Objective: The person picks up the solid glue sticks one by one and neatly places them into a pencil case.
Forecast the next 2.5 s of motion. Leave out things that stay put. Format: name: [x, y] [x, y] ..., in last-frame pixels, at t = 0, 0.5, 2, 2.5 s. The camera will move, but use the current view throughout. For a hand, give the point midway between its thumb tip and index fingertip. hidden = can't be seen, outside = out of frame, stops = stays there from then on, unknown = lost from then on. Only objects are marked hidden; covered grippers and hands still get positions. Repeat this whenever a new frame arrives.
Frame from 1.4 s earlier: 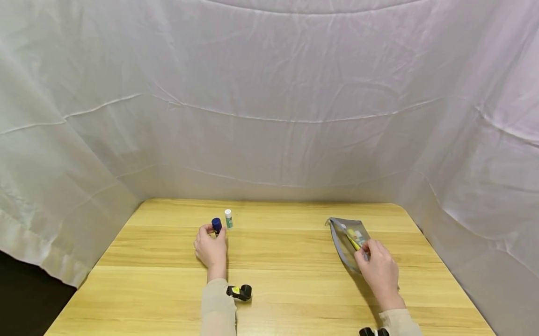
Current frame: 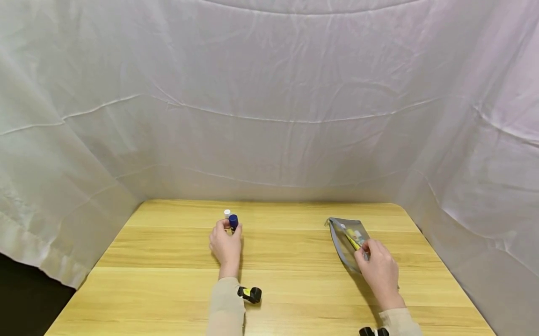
dark blue glue stick: [233, 224] [242, 223] [271, 226] [281, 228]
left hand: [237, 224] [246, 223] [275, 225] [285, 227]

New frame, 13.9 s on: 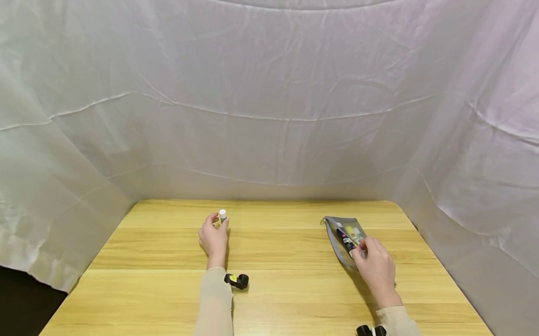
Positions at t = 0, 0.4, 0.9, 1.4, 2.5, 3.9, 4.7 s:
teal glue stick with white cap: [223, 218] [223, 218] [224, 218] [230, 216] [255, 216] [287, 224] [308, 234]
left hand: [225, 216] [226, 216] [228, 216] [233, 215] [258, 216] [290, 224] [310, 232]

